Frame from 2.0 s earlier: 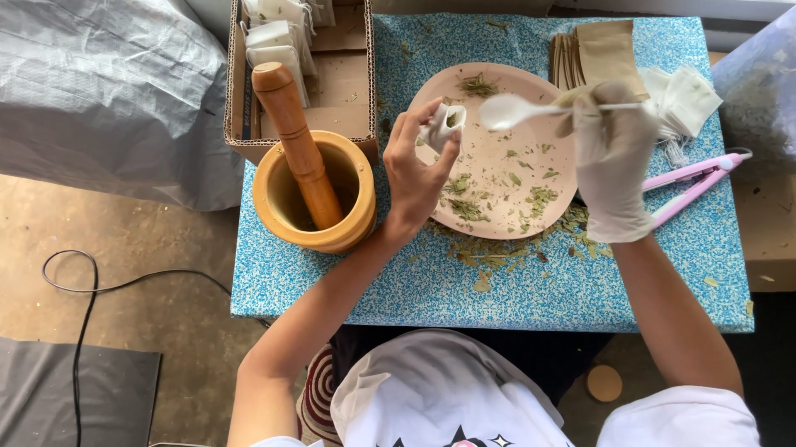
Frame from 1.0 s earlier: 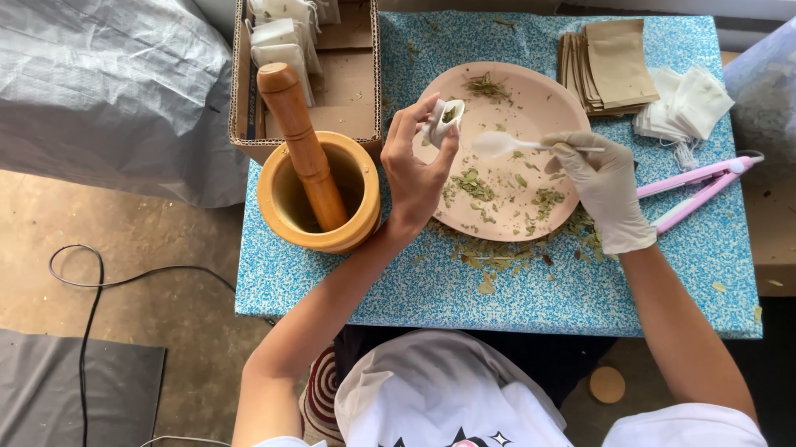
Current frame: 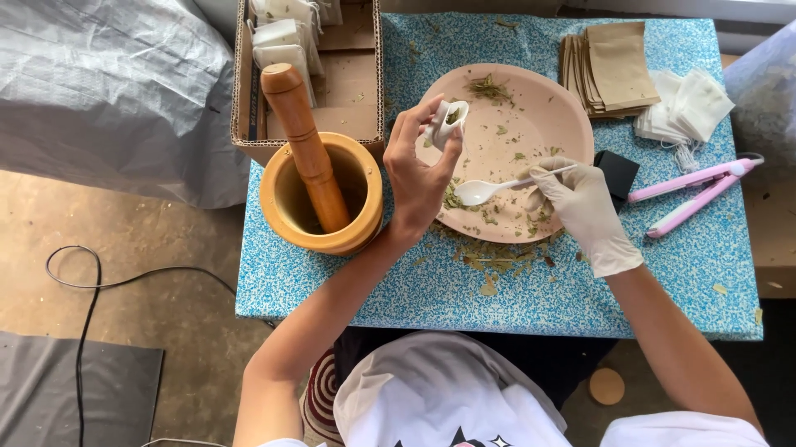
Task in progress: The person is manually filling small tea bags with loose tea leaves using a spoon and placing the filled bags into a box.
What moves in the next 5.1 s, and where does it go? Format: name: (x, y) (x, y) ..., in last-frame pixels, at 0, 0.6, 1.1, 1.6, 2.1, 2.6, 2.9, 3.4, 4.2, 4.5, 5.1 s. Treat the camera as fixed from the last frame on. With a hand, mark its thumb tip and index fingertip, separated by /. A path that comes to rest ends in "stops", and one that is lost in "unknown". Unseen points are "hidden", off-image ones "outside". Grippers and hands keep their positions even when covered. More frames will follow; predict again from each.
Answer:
white plastic spoon: (505, 185) (488, 141) (503, 175) (567, 87) (553, 99) (517, 158) stops
small white tea bag: (448, 123) (447, 121) (447, 120) (459, 130) (456, 129) (457, 138) (499, 145) (595, 136) (649, 155) (641, 158) (661, 146)
left hand: (457, 130)/(439, 96) (456, 128)/(437, 95) (456, 128)/(438, 96) (469, 139)/(454, 107) (466, 136)/(451, 107) (451, 123)/(476, 102) (500, 132)/(533, 116) (607, 162)/(600, 135) (675, 161)/(651, 158) (667, 151)/(648, 154) (653, 143)/(658, 149)
right hand: (531, 168)/(528, 178) (506, 134)/(506, 136) (521, 147)/(518, 154) (618, 41)/(598, 62) (581, 85)/(575, 100) (524, 156)/(528, 139) (506, 154)/(513, 140) (627, 126)/(639, 124) (668, 144)/(670, 138) (665, 147)/(677, 139) (673, 144)/(706, 128)

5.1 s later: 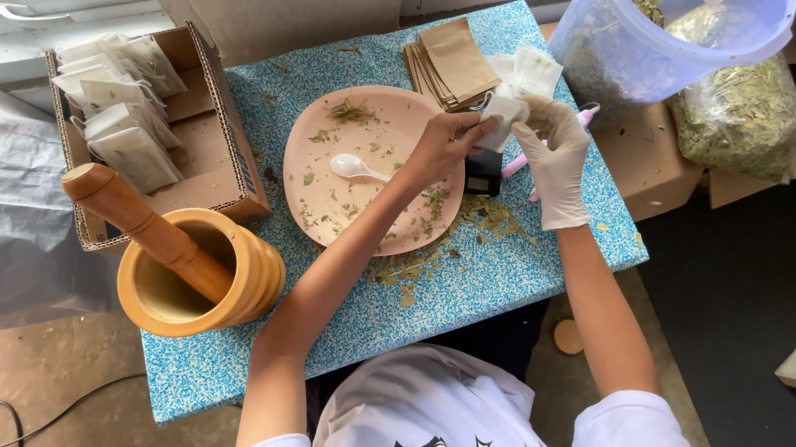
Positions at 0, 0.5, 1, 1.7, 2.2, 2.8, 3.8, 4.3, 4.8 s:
small white tea bag: (500, 123) (498, 131) (495, 139) (503, 140) (500, 137) (494, 142) (486, 125) (484, 115) (481, 117)
left hand: (492, 122)/(502, 125) (498, 130)/(504, 122) (498, 130)/(504, 124) (503, 153)/(503, 138) (495, 148)/(493, 135) (468, 131)/(474, 121) (480, 128)/(475, 124) (477, 114)/(469, 115) (477, 117)/(468, 116)
right hand: (501, 121)/(520, 100) (496, 125)/(507, 129) (496, 124)/(508, 127) (507, 120)/(519, 121) (502, 119)/(513, 113) (517, 120)/(524, 103) (497, 146)/(504, 109) (488, 196)/(467, 135) (497, 178)/(487, 131)

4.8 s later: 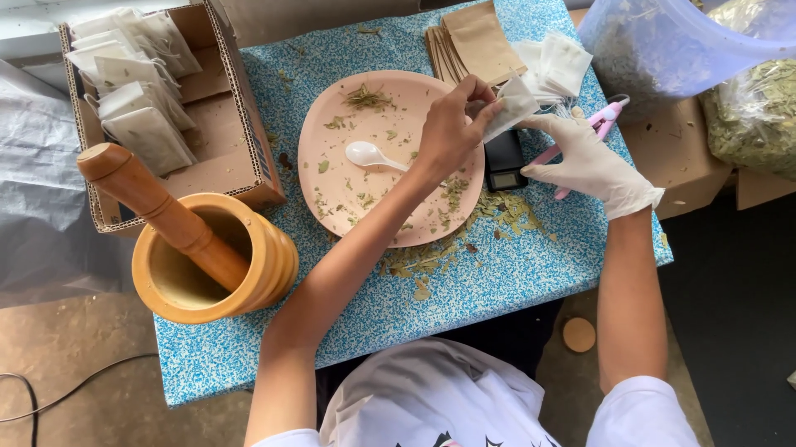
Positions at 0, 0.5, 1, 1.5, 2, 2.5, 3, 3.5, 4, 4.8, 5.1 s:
small white tea bag: (509, 107) (512, 113) (517, 119) (524, 117) (526, 121) (517, 127) (515, 128) (513, 131) (510, 143) stops
left hand: (505, 106)/(495, 105) (506, 112)/(498, 111) (508, 119)/(509, 96) (438, 118)/(466, 107) (514, 128)/(508, 124) (505, 135)/(502, 130) (496, 127)/(499, 120) (491, 126)/(497, 123) (482, 122)/(493, 109) (476, 117)/(491, 108) (476, 118)/(490, 109)
right hand: (523, 171)/(514, 121) (545, 109)/(533, 87) (531, 104)/(535, 83) (547, 105)/(544, 85) (546, 109)/(543, 92) (534, 106)/(533, 95) (528, 115)/(533, 84) (526, 113)/(526, 98) (536, 107)/(534, 100) (532, 105)/(532, 106) (539, 106)/(538, 111)

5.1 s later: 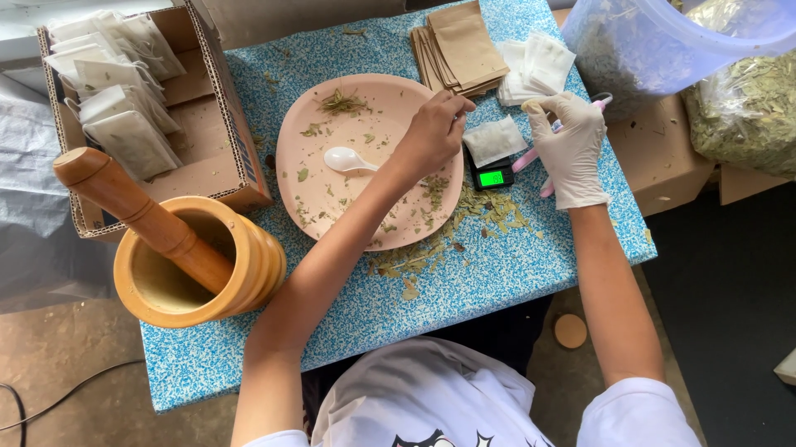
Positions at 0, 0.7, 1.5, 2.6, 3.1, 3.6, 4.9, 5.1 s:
small white tea bag: (494, 142) (494, 142) (494, 142) (494, 129) (470, 101) (328, 78) (117, 143) (116, 142)
left hand: (462, 117)/(475, 109) (463, 119)/(476, 109) (463, 119)/(476, 109) (489, 117)/(494, 98) (447, 101)/(439, 116) (307, 85)/(306, 93) (133, 175)/(150, 188) (135, 171)/(143, 193)
right hand: (522, 105)/(521, 110) (532, 105)/(539, 120) (529, 107)/(535, 120) (501, 114)/(513, 105) (464, 97)/(473, 91) (330, 82)/(336, 69) (130, 129)/(146, 135) (152, 133)/(157, 129)

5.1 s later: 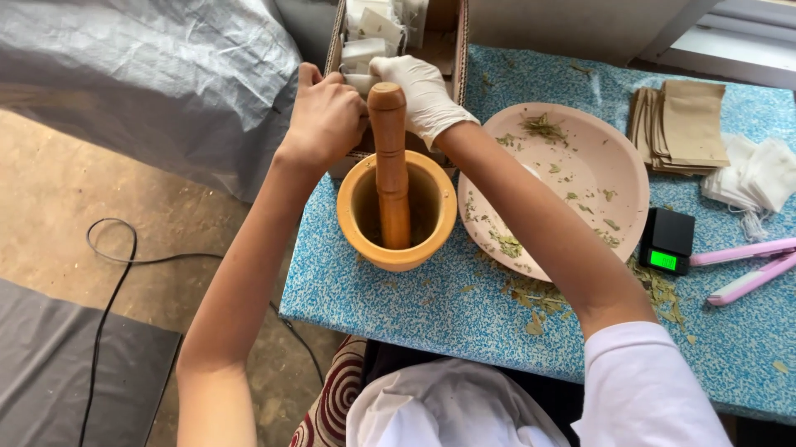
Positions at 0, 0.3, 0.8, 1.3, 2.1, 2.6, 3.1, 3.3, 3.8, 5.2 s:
small white tea bag: (359, 84) (363, 83) (364, 79) (363, 76) (360, 78) (358, 74) (361, 74) (361, 71) (378, 88) (378, 88)
pink plate: (553, 191) (553, 191) (553, 191) (553, 191) (553, 191) (553, 191) (553, 191) (553, 191) (553, 191) (551, 174)
left hand: (361, 113)/(355, 133) (364, 111)/(358, 124) (369, 113)/(355, 132) (362, 114)/(355, 125) (366, 110)/(355, 120) (366, 108)/(355, 117) (366, 110)/(356, 117) (364, 100)/(357, 108) (284, 86)/(287, 137) (449, 251)/(422, 231)
right hand: (384, 88)/(389, 86) (384, 103)/(384, 92) (388, 94)/(389, 82) (386, 94)/(375, 78) (387, 90)/(381, 81) (387, 77)/(383, 77) (394, 55)/(391, 47) (400, 38)/(395, 31) (518, 97)/(514, 73) (561, 252)/(564, 242)

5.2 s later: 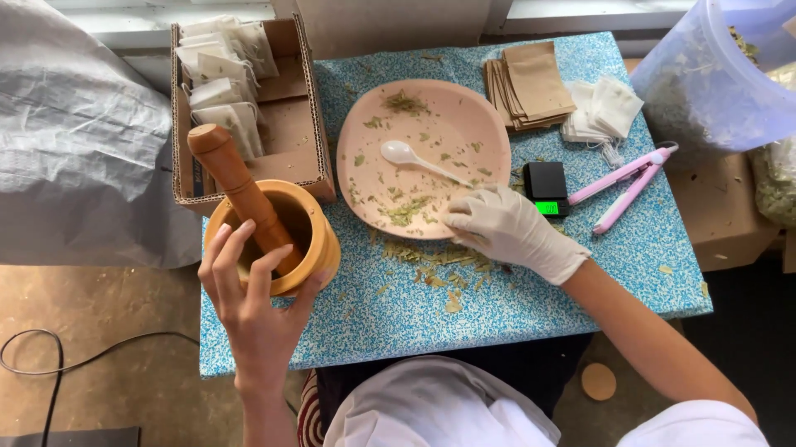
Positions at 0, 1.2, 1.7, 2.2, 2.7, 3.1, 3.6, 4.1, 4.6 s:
pink plate: (423, 159) (407, 84) (406, 80) (409, 79) (409, 82) (408, 80) (409, 72) stops
wooden mortar with pestle: (269, 238) (272, 231) (265, 219) (275, 225) (290, 233) (384, 215) (422, 194) (435, 171) (439, 175)
left hand: (322, 263)/(289, 252) (324, 248)/(274, 250) (316, 238)/(267, 238) (320, 249)/(279, 265) (335, 262)/(294, 273) (408, 263)/(369, 251) (427, 250)/(351, 149) (443, 224)/(398, 132) (440, 226)/(405, 135)
right hand: (447, 228)/(446, 218) (424, 158)/(424, 145) (420, 152)/(423, 141) (433, 149)/(431, 139) (438, 158)/(435, 136) (445, 155)/(427, 134) (441, 144)/(451, 127) (456, 135)/(457, 134) (457, 147)/(460, 147)

